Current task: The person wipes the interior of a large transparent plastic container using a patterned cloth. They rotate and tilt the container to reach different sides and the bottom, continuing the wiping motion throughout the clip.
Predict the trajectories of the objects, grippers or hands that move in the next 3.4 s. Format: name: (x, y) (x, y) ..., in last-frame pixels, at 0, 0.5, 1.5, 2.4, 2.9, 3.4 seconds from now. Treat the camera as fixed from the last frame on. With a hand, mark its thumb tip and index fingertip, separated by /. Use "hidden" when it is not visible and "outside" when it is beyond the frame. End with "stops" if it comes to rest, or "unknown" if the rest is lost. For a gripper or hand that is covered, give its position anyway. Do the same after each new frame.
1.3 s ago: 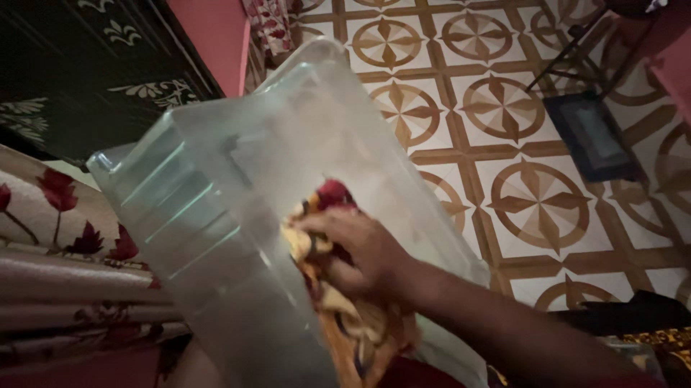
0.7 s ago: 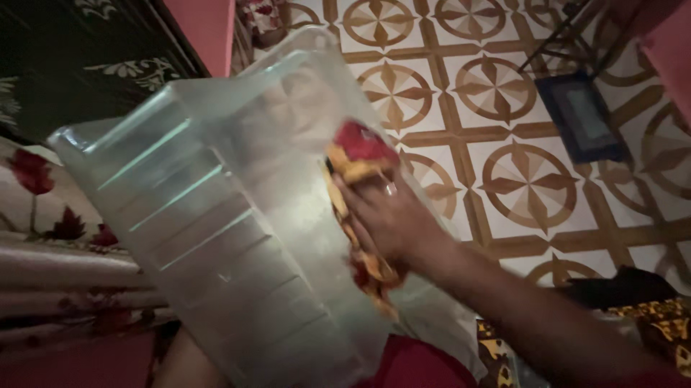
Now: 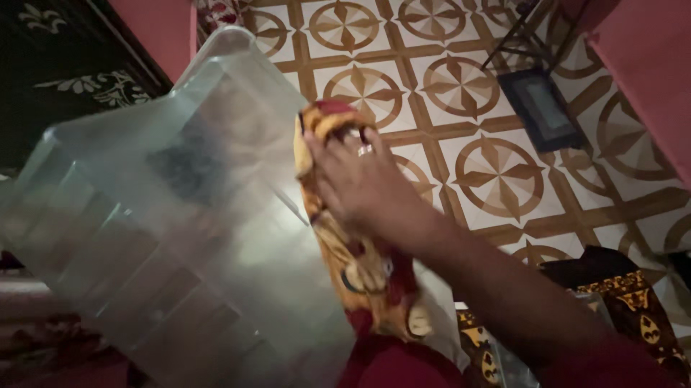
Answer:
large transparent plastic container: (211, 221) (236, 215) (335, 193) (309, 181) (310, 180) (318, 192)
red and yellow patterned cloth: (354, 221) (386, 231) (383, 20) (313, 120) (396, 180) (315, 100)
left hand: (196, 250)/(219, 248) (200, 210)/(221, 211) (283, 184)/(256, 163) (255, 192)/(241, 171) (261, 197)/(246, 185) (263, 214)/(248, 196)
right hand: (317, 199)/(313, 154) (388, 217)/(398, 190) (374, 98)/(375, 82) (322, 146)/(313, 95) (418, 156)/(384, 136) (273, 157)/(237, 132)

